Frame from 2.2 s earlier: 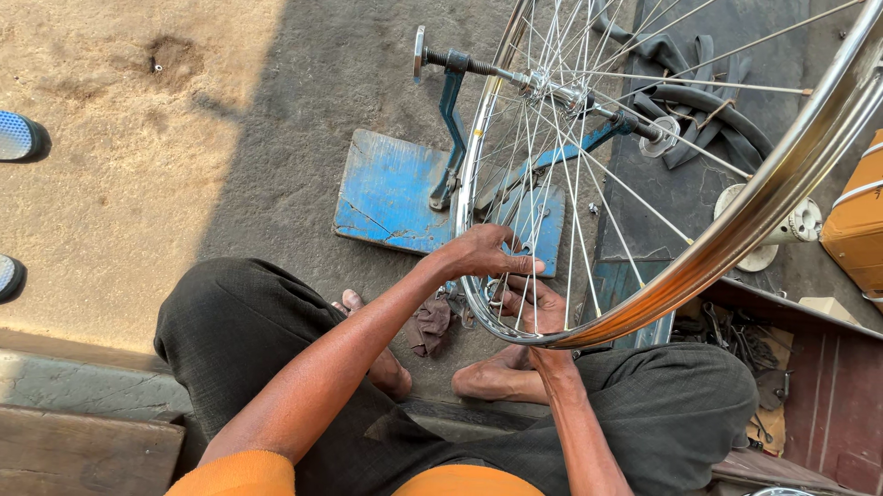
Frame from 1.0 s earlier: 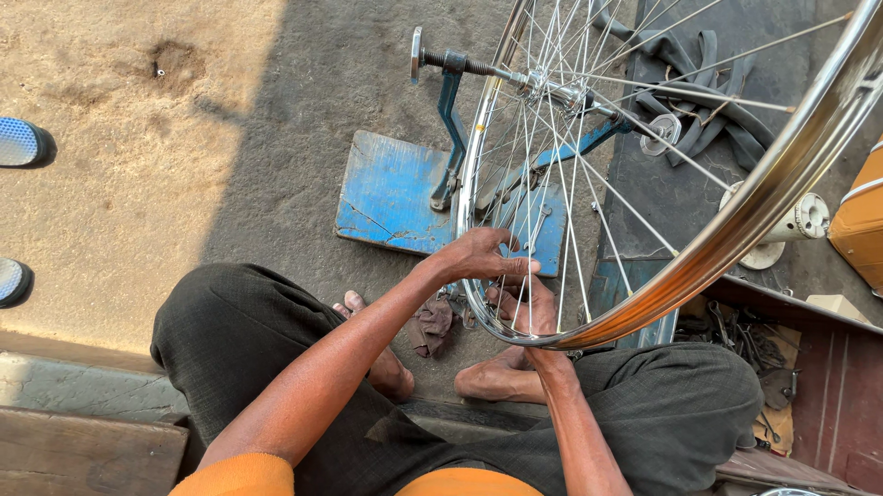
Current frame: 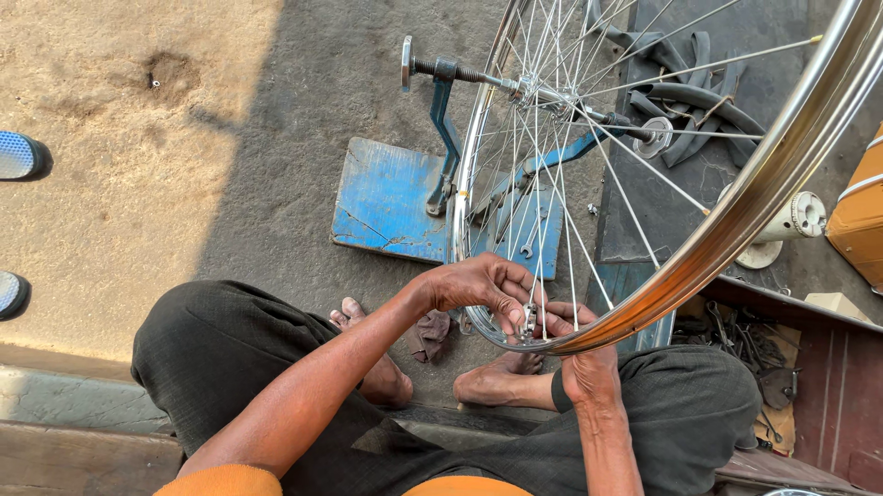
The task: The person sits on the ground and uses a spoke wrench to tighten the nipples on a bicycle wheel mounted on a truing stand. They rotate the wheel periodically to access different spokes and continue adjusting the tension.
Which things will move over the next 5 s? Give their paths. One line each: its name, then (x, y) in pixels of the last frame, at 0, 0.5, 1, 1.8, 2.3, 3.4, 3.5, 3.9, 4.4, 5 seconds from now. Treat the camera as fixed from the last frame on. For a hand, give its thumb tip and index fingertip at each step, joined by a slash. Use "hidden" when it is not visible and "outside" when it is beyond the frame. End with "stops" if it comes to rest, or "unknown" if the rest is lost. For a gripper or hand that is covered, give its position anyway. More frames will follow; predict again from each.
small ring-shaped metal spoke wrench: (528, 320) (509, 315) (492, 298) (547, 314) (554, 321) (556, 325) (556, 325) (556, 328) (499, 293) (490, 290)
left hand: (519, 317)/(540, 303) (505, 313)/(499, 282) (522, 259)/(513, 225) (505, 248)/(488, 223) (515, 199)/(502, 199) (529, 241)/(509, 221) (523, 242)/(504, 224) (507, 237)/(493, 214) (509, 250)/(493, 221) (489, 232)/(484, 251)
right hand: (553, 318)/(550, 308) (520, 321)/(513, 305) (492, 296)/(491, 288) (563, 315)/(562, 301) (572, 324)/(572, 311) (572, 329)/(581, 314) (571, 330)/(581, 316) (579, 334)/(579, 318) (508, 294)/(511, 281) (495, 295)/(499, 281)

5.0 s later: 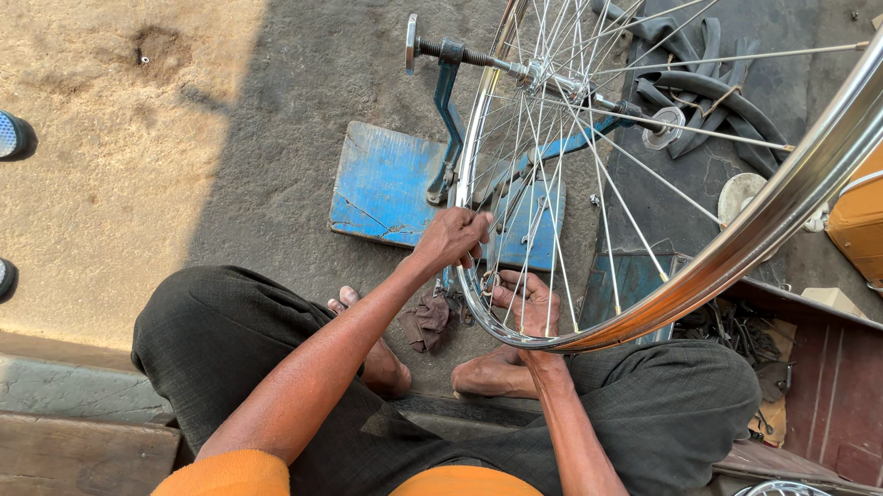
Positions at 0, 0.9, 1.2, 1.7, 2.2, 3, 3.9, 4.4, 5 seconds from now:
small ring-shaped metal spoke wrench: (490, 282) (492, 292) (488, 294) (486, 290) (486, 288) (488, 301) (506, 309) (498, 293) (531, 303)
left hand: (490, 223)/(484, 243) (500, 292)/(495, 278) (506, 291)/(490, 276) (482, 279)/(488, 277) (491, 280)/(487, 279) (498, 282)/(486, 275) (509, 311)/(504, 290) (523, 224)/(497, 194) (502, 238)/(486, 203)
right hand: (496, 287)/(499, 274) (501, 298)/(501, 282) (502, 298)/(500, 279) (501, 294)/(501, 275) (502, 294)/(498, 279) (502, 285)/(491, 277) (520, 315)/(514, 281) (505, 295)/(499, 278) (544, 301)/(541, 290)

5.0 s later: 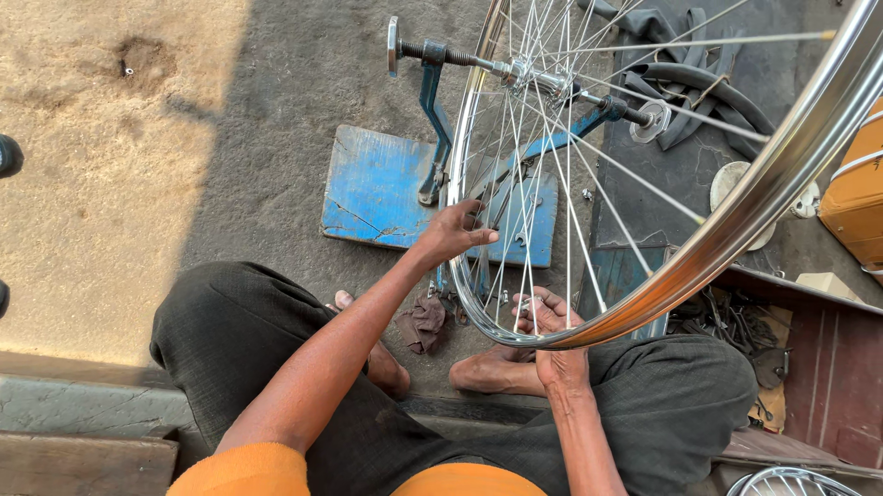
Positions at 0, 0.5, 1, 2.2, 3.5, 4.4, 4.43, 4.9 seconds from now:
left hand: (496, 239)/(479, 204) (494, 244)/(480, 208) (532, 248)/(506, 238) (514, 229)/(497, 217) (543, 227)/(512, 248) (498, 191)/(489, 202) (499, 192)/(490, 203) (505, 198)/(491, 204)

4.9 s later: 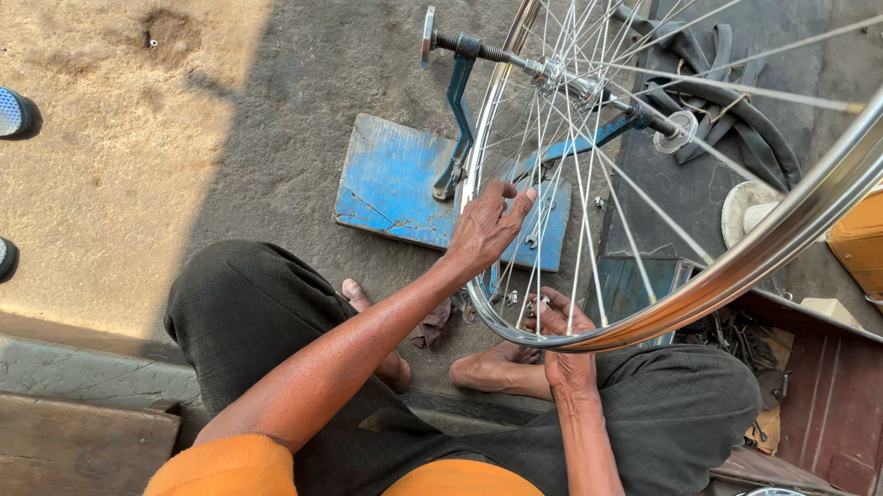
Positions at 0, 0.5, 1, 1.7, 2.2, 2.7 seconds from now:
left hand: (531, 195)/(513, 200) (534, 196)/(516, 200) (558, 213)/(532, 209) (532, 216)/(510, 236) (543, 229)/(523, 229) (528, 230)/(504, 220)

